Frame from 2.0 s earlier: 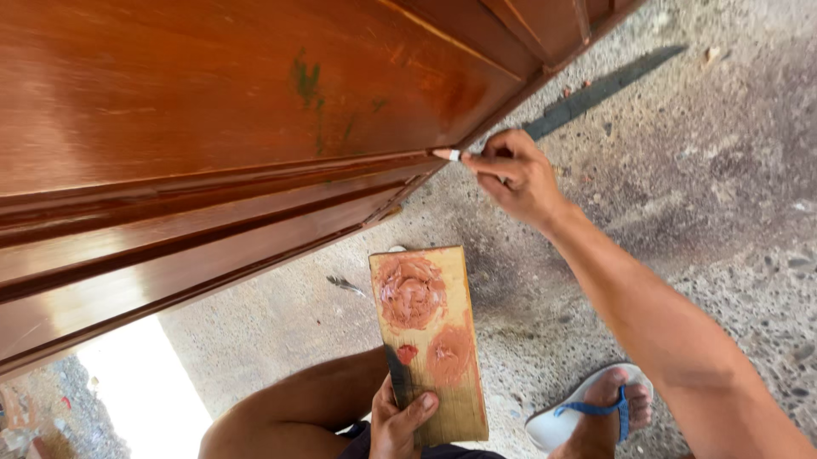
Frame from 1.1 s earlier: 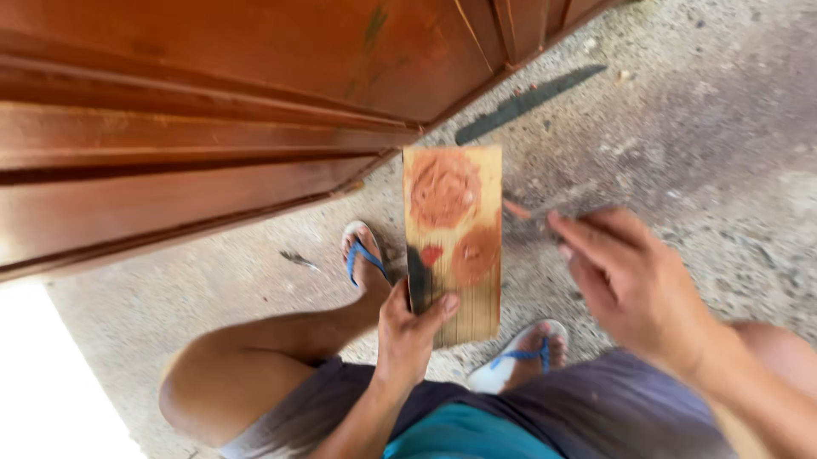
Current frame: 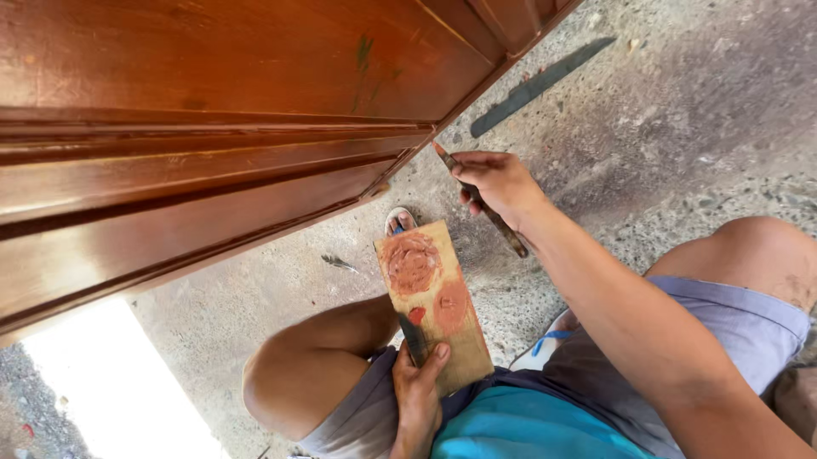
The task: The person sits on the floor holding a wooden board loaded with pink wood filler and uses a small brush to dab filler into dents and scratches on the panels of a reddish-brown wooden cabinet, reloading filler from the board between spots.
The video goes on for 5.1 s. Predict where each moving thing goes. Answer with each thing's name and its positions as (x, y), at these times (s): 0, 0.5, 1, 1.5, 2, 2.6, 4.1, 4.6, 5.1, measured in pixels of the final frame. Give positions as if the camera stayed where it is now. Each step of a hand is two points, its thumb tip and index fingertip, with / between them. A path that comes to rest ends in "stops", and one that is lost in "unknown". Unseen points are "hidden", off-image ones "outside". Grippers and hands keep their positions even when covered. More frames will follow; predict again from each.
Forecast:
wooden board with pink filler: (433, 306) (414, 317) (412, 315) (406, 310) (404, 310) (400, 308) (398, 312) (414, 297) (479, 232)
small brush-like filler applicator: (479, 199) (461, 179) (468, 156) (464, 151) (470, 153) (455, 150) (455, 149) (555, 208) (591, 276)
left hand: (443, 347)/(431, 325) (425, 356)/(414, 336) (421, 356)/(414, 337) (415, 352)/(407, 333) (412, 351)/(407, 334) (407, 351)/(401, 333) (407, 355)/(403, 339) (421, 343)/(408, 315) (476, 287)/(467, 264)
right hand: (458, 170)/(451, 164) (435, 152)/(428, 150) (443, 135)/(440, 143) (442, 131)/(439, 139) (445, 137)/(437, 143) (446, 131)/(441, 139) (442, 130)/(440, 139) (522, 170)/(507, 167) (569, 282)/(552, 251)

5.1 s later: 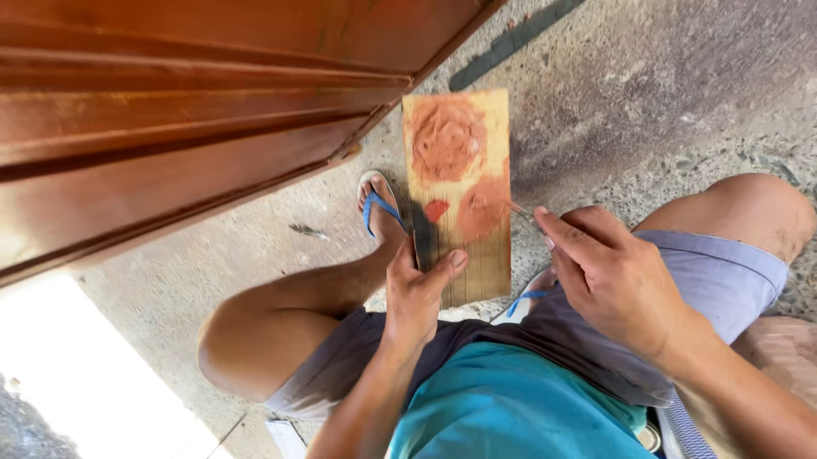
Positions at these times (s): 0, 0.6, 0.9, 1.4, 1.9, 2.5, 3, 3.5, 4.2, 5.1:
wooden board with pink filler: (458, 198) (465, 196) (489, 198) (536, 180) (524, 168) (521, 161) (531, 147) (532, 149) (519, 160) (522, 161)
small brush-like filler applicator: (574, 242) (570, 248) (556, 202) outside outside outside outside outside outside outside
left hand: (455, 255)/(446, 231) (466, 253)/(456, 228) (478, 246)/(468, 228) (519, 198)/(518, 171) (504, 189)/(505, 169) (502, 181)/(507, 158) (501, 176)/(506, 158) (502, 179)/(510, 158) (497, 182)/(505, 162) (495, 188)/(501, 166)
right hand: (552, 249)/(536, 217) (540, 253)/(520, 224) (535, 202)/(518, 173) outside outside outside outside outside outside outside

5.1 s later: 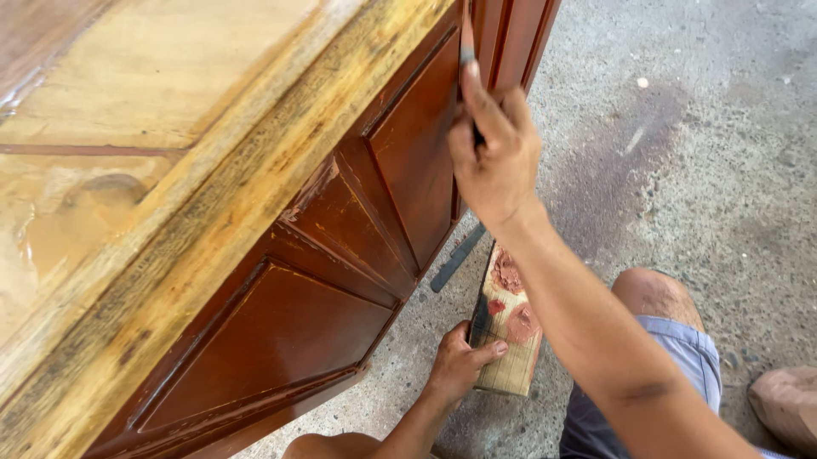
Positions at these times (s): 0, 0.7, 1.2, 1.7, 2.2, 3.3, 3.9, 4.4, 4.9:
wooden board with pink filler: (511, 319) (508, 313) (510, 323) (514, 324) (514, 325) (510, 291) (524, 353) (521, 348) (518, 344)
small brush-like filler applicator: (474, 105) (584, 23) outside hidden hidden (569, 279) (469, 187) (471, 176) (467, 193)
left hand: (504, 345)/(495, 332) (497, 342)/(488, 327) (499, 354)/(485, 342) (504, 357)/(490, 344) (505, 356)/(491, 341) (511, 334)/(492, 327) (517, 371)/(502, 361) (514, 367)/(502, 358) (513, 364)/(502, 355)
right hand: (468, 116)/(465, 76) (557, 25)/(530, 17) outside unknown

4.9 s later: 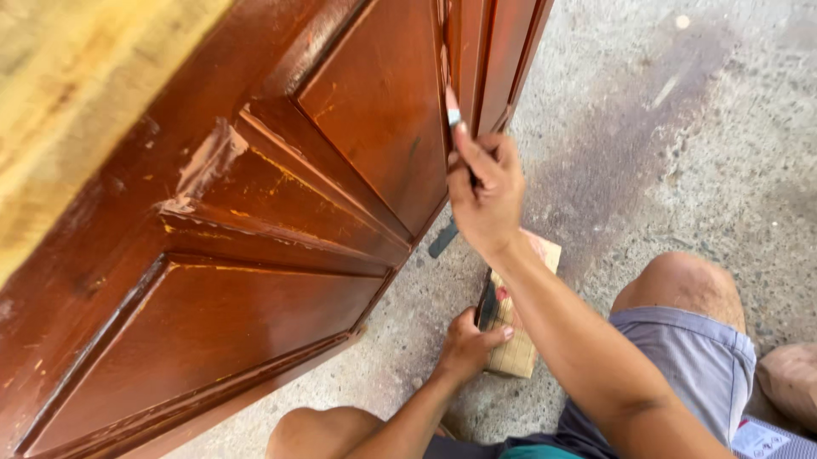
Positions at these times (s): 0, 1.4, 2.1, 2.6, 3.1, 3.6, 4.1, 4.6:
wooden board with pink filler: (516, 310) (518, 308) (525, 307) (518, 314) (499, 273) (487, 242) (486, 255) (501, 389)
small brush-like filler applicator: (465, 153) (454, 156) (468, 169) (455, 87) (520, 212) (582, 284) (535, 285) (465, 199)
left hand: (509, 331)/(500, 320) (513, 332)/(478, 309) (511, 333)/(494, 311) (512, 327)/(503, 309) (495, 306)/(481, 296) (483, 290)/(471, 268) (484, 302)/(470, 291) (492, 399)/(479, 386)
right hand: (455, 143)/(447, 109) (448, 147)/(440, 114) (459, 160)/(454, 132) (447, 90)/(441, 47) (512, 213)/(505, 185) (559, 288)/(541, 264) (520, 280)/(507, 258) (460, 202)/(457, 176)

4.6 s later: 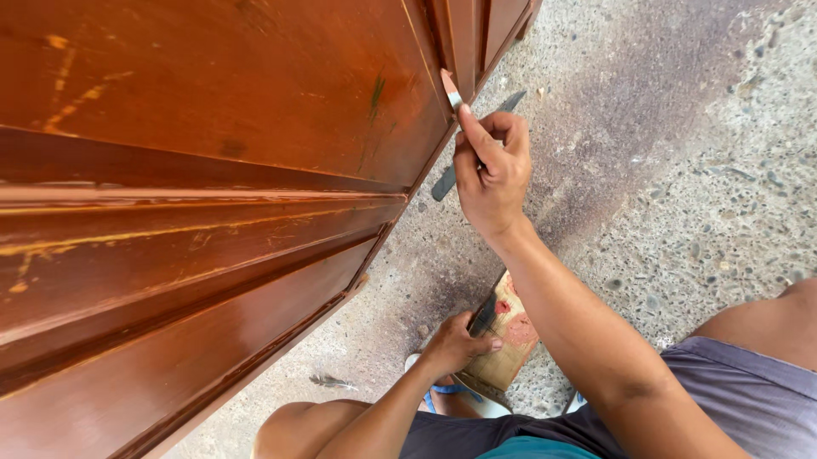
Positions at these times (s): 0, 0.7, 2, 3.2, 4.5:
wooden board with pink filler: (509, 334) (509, 331) (516, 316) (515, 311) (524, 235)
small brush-like filler applicator: (471, 138) (460, 113) (448, 104) (466, 136) (572, 171)
left hand: (499, 345)/(487, 329) (501, 344)/(485, 326) (501, 330)/(487, 313) (504, 335)/(491, 317) (509, 277)/(499, 259)
right hand: (466, 139)/(461, 109) (456, 125)/(452, 96) (449, 114)/(443, 77) (457, 131)/(455, 108) (569, 184)/(564, 151)

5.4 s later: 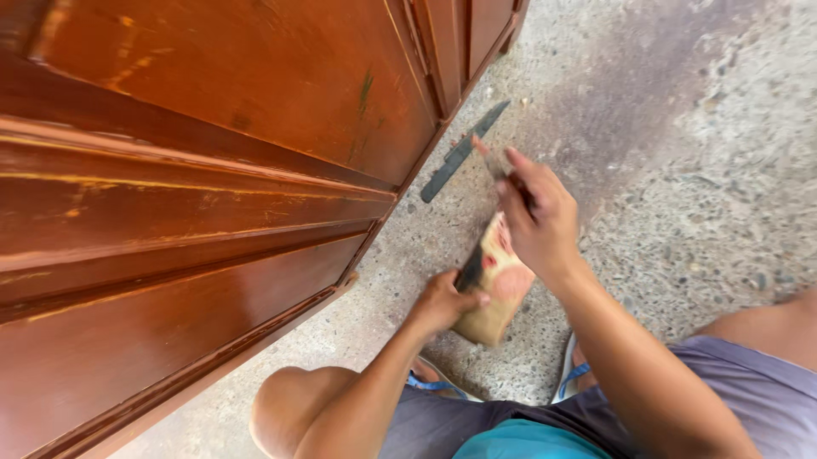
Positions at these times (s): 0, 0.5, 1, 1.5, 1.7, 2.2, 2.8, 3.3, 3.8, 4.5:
wooden board with pink filler: (498, 280) (484, 352) (478, 353) (477, 360) (478, 357) (472, 358) (472, 354) (469, 354) (471, 344) (533, 192)
small brush-like filler applicator: (513, 182) (456, 151) (453, 153) (440, 137) (447, 150) (443, 146) (448, 158) (441, 156) (454, 162) (659, 253)
left hand: (488, 299)/(477, 283) (472, 372)/(467, 351) (465, 372)/(460, 349) (459, 380)/(453, 360) (461, 376)/(455, 355) (458, 377)/(453, 353) (454, 379)/(449, 358) (453, 373)/(448, 355) (454, 364)/(450, 345) (516, 253)/(504, 227)
right hand: (502, 187)/(502, 164) (451, 155)/(446, 130) (444, 150)/(439, 126) (441, 147)/(437, 124) (440, 147)/(435, 123) (435, 142)/(432, 118) (442, 160)/(439, 138) (434, 157)/(434, 138) (452, 164)/(448, 143) (615, 250)/(600, 226)

